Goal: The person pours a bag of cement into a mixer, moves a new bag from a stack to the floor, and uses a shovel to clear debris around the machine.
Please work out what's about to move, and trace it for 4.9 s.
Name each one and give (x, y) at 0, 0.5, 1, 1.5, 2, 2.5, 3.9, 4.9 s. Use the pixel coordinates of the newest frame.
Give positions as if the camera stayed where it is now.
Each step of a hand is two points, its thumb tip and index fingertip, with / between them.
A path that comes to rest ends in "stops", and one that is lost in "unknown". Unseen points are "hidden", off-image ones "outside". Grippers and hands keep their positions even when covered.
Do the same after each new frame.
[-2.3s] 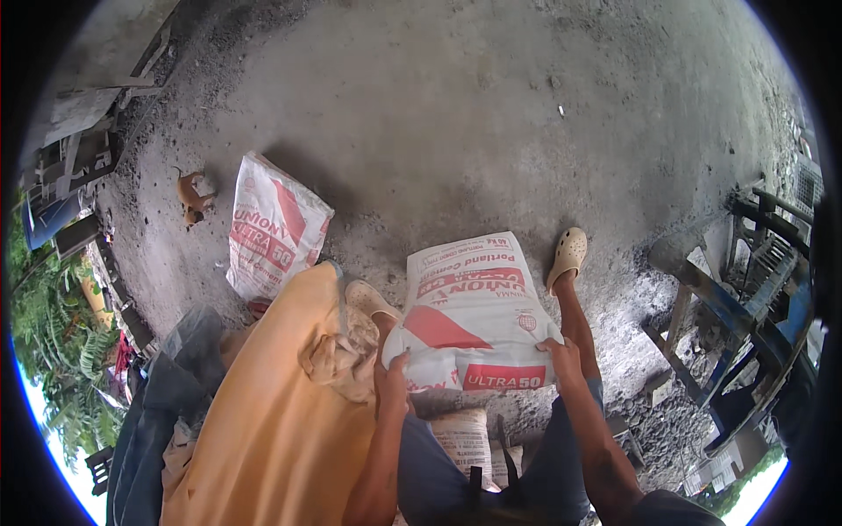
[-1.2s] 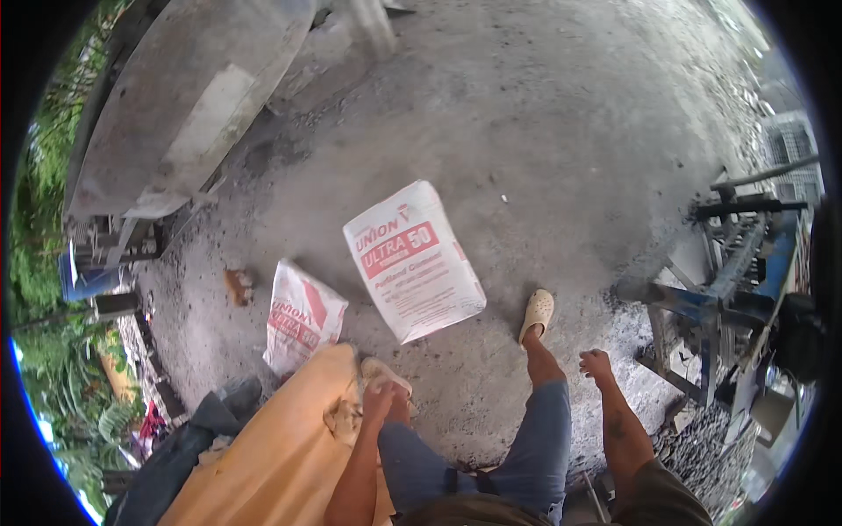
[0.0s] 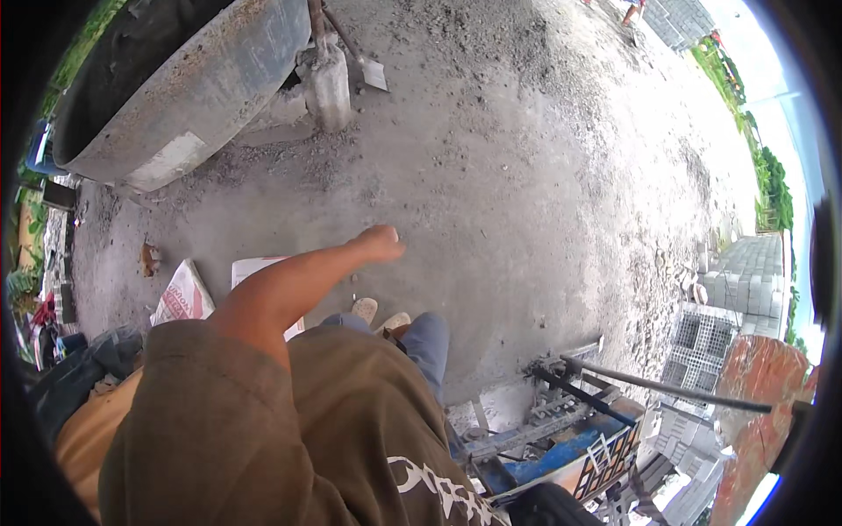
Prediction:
metal shovel with D-handle: (347, 42) (347, 42) (347, 42) (344, 32) (372, 27) (417, 65) (282, 215) (276, 231)
left hand: (400, 250)/(386, 253) (382, 154)/(384, 170) (334, 198)/(337, 202) (501, 194)/(504, 203) (547, 197)/(547, 197) (505, 292)/(506, 289) (221, 230)/(223, 237) (231, 231)/(228, 239)
right hand: (454, 433)/(448, 433) (548, 262)/(540, 270) (459, 16)/(456, 20) outside outside (422, 31)/(430, 29) (249, 146)/(271, 134) (242, 182)/(257, 177)

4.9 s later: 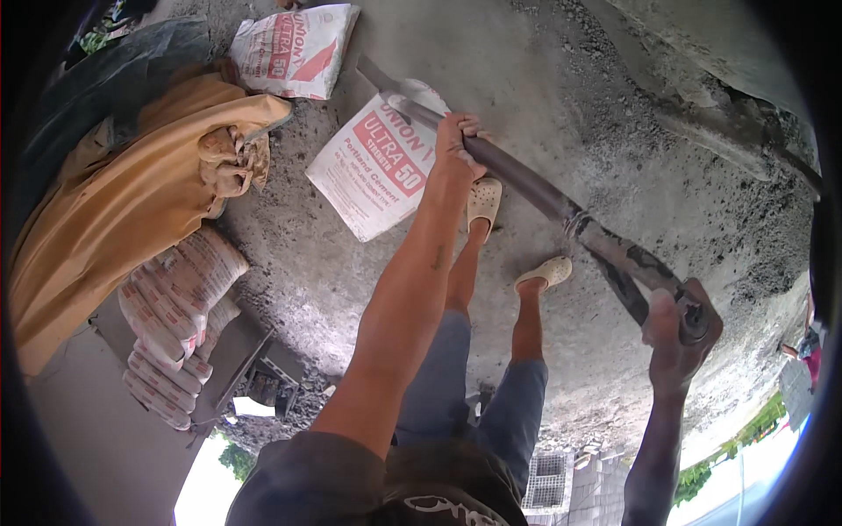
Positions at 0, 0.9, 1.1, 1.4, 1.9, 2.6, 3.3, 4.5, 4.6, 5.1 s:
metal shovel with D-handle: (526, 181) (527, 177) (535, 202) (593, 217) (567, 226) (540, 275) (553, 321) (577, 339) (578, 347) (575, 325)
left hand: (475, 99)/(458, 108) (471, 121)/(466, 129) (496, 140)/(488, 147) (607, 194)/(601, 204) (534, 159)/(521, 170) (502, 197)/(485, 209) (536, 251)/(524, 260) (580, 300)/(569, 314) (582, 304)/(569, 317) (568, 281)/(561, 291)
right hand: (655, 307)/(661, 317) (676, 304)/(672, 318) (673, 345)/(669, 347) (736, 426)/(717, 418) (731, 381)/(723, 372) (614, 457)/(628, 459) (625, 465)/(645, 444) (653, 457)/(662, 444) (651, 458)/(661, 450) (636, 440)/(647, 425)

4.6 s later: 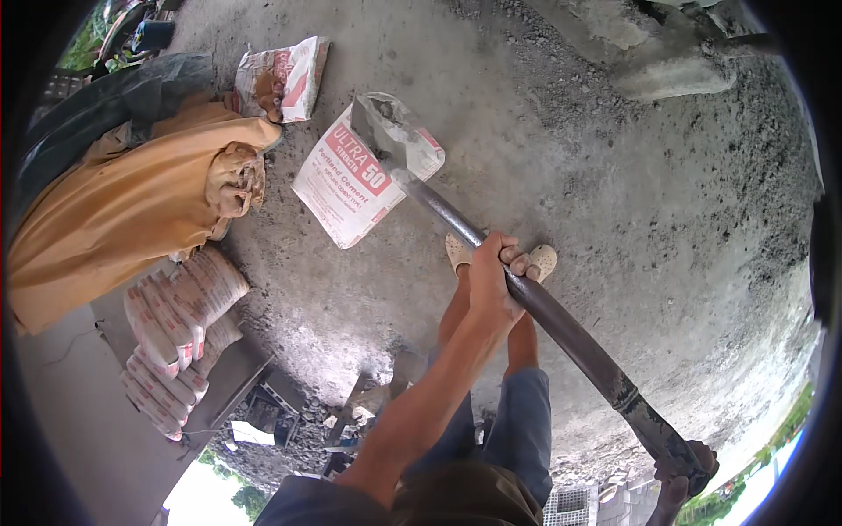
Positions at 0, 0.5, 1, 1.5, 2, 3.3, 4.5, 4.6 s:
metal shovel with D-handle: (521, 287) (526, 272) (504, 244) (536, 306) (536, 292) (551, 217) (435, 80) (408, 65)
left hand: (507, 226)/(493, 241) (499, 217)/(491, 227) (469, 199)/(463, 207) (514, 252)/(502, 265) (506, 237)/(495, 248) (529, 193)/(532, 198) (416, 64)/(419, 72) (387, 59)/(388, 66)
right hand: (667, 443)/(680, 430) (640, 420)/(656, 401) (591, 376)/(619, 351) (635, 438)/(650, 424) (634, 426)/(645, 419) (792, 287)/(777, 315) unknown

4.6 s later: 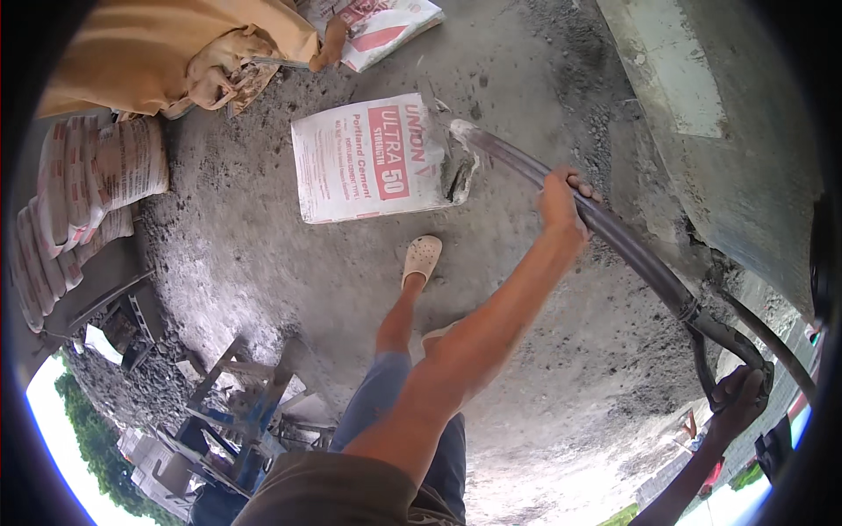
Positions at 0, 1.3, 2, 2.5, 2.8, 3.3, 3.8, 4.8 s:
metal shovel with D-handle: (595, 217) (487, 253) (449, 288) (417, 242) (428, 216) (402, 274) (429, 322) (644, 266)
left hand: (562, 167)/(560, 176) (500, 197)/(494, 205) (496, 242)/(489, 248) (474, 226)/(468, 229) (478, 202)/(472, 204) (475, 276)/(469, 279) (500, 345)/(494, 349) (281, 396)/(283, 393)
right hand: (750, 361)/(736, 368) (591, 409)/(609, 405) (556, 427)/(566, 428) (516, 402)/(523, 407) (532, 373)/(539, 382) (504, 437)/(501, 437) (522, 479)/(518, 480) (738, 353)/(738, 338)

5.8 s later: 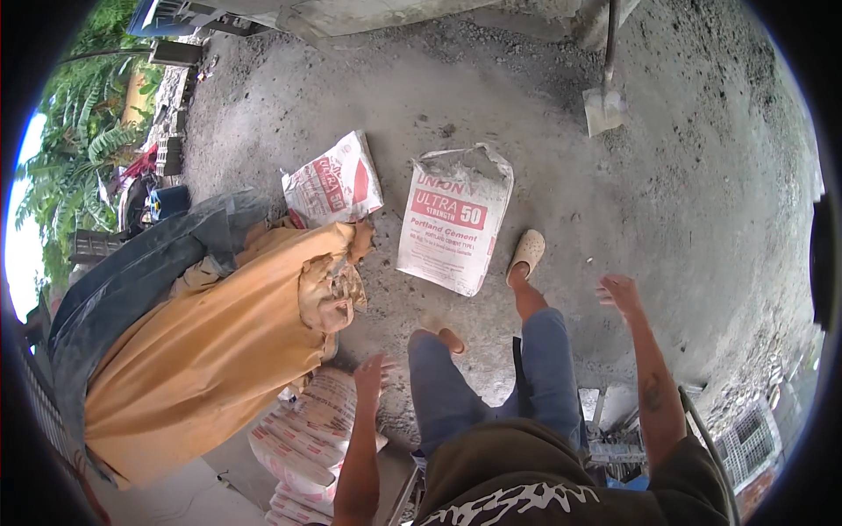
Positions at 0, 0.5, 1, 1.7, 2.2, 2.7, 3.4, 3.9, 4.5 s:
white and red cement bag: (453, 220) (453, 220) (458, 219) (467, 228) (467, 240) (472, 240) (474, 242) stops
left hand: (382, 352)/(386, 352) (402, 190)/(404, 201) (413, 195)/(419, 202) (429, 203)/(424, 210) (425, 222)/(423, 226) (429, 213)/(428, 221) (424, 198)/(430, 208) (431, 220)/(439, 222) (429, 206)/(430, 212)
right hand: (605, 278)/(602, 278) (511, 208)/(513, 216) (511, 204)/(507, 210) (520, 222)/(516, 229) (523, 235)/(519, 237) (530, 228)/(527, 231) (526, 224)/(521, 226) (526, 226)/(524, 229) (523, 220)/(518, 223)

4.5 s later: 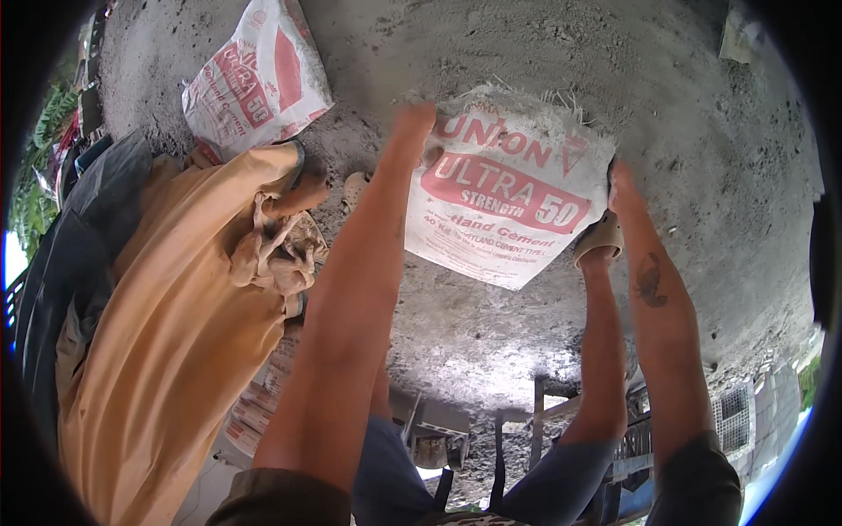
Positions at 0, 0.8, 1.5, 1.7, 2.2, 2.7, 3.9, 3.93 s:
white and red cement bag: (507, 187) (518, 213) (515, 221) (508, 222) (511, 235) (505, 228) (487, 274) (488, 276)
left hand: (427, 107)/(427, 118) (422, 167)/(436, 169) (423, 176)/(444, 178) (414, 177)/(436, 178) (406, 188)/(431, 184) (396, 198)/(417, 189) (382, 259)/(392, 251) (380, 264)/(391, 255)
right hand: (604, 153)/(591, 153) (610, 174)/(595, 176) (608, 205)/(590, 200) (606, 200)/(588, 195) (609, 206)/(595, 199) (622, 194)/(614, 187) (590, 303)/(583, 284) (587, 309)/(580, 289)

